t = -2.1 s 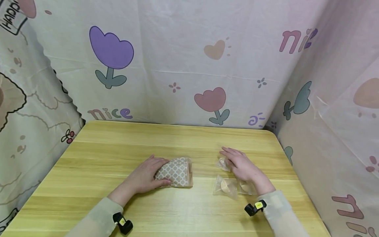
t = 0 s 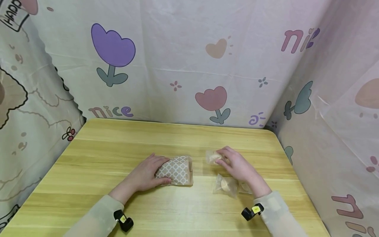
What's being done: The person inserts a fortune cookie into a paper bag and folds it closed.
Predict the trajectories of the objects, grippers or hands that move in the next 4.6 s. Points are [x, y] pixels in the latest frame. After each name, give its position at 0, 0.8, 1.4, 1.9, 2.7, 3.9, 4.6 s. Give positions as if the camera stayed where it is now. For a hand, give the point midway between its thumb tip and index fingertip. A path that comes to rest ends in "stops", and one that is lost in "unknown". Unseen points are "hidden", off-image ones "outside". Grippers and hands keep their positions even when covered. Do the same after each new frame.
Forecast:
wrapped fortune cookie: [215, 157] [198, 166] [196, 166] [193, 165] [190, 168] hidden hidden
right hand: [212, 158] [195, 167] [192, 167] [190, 167] [185, 170] [184, 170] [181, 173]

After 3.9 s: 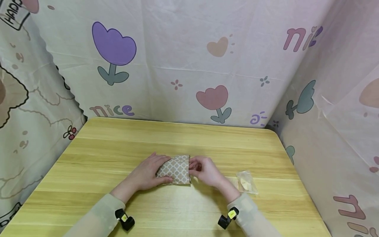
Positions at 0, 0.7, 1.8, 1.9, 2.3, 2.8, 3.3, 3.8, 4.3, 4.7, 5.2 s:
right hand: [184, 169] [182, 172] [182, 172] [182, 173] [182, 171] [193, 169] [198, 173] [190, 176] [190, 177] [201, 175] [221, 182]

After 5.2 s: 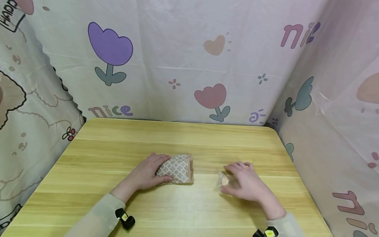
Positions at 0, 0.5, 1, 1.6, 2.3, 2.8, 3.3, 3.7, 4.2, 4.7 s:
wrapped fortune cookie: [225, 182] [224, 180] [210, 168] [197, 165] [197, 164] [196, 165] [194, 169] [193, 169] stops
right hand: [220, 181] [226, 184] [209, 169] [196, 166] [193, 165] [192, 167] [191, 171] [193, 169] [191, 168] [185, 169]

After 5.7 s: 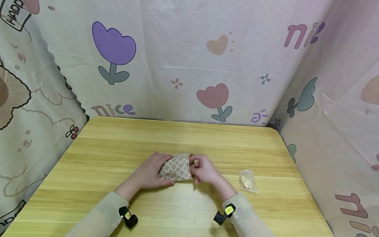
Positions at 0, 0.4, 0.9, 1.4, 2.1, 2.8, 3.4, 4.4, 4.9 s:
wrapped fortune cookie: [248, 182] [248, 182] [248, 182] [248, 182] [248, 182] [247, 180] [247, 178] [239, 172] [225, 165]
right hand: [184, 169] [185, 166] [187, 168] [186, 170] [190, 169] [221, 167] [244, 173] [239, 174] [223, 169]

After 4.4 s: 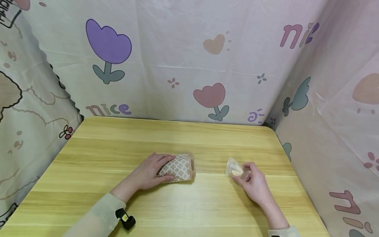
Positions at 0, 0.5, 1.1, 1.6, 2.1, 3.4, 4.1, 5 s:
wrapped fortune cookie: [236, 171] [222, 165] [201, 165] [195, 165] [191, 166] hidden hidden hidden
right hand: [235, 174] [220, 168] [199, 167] [188, 166] [189, 168] [184, 169] [182, 169] [182, 172]

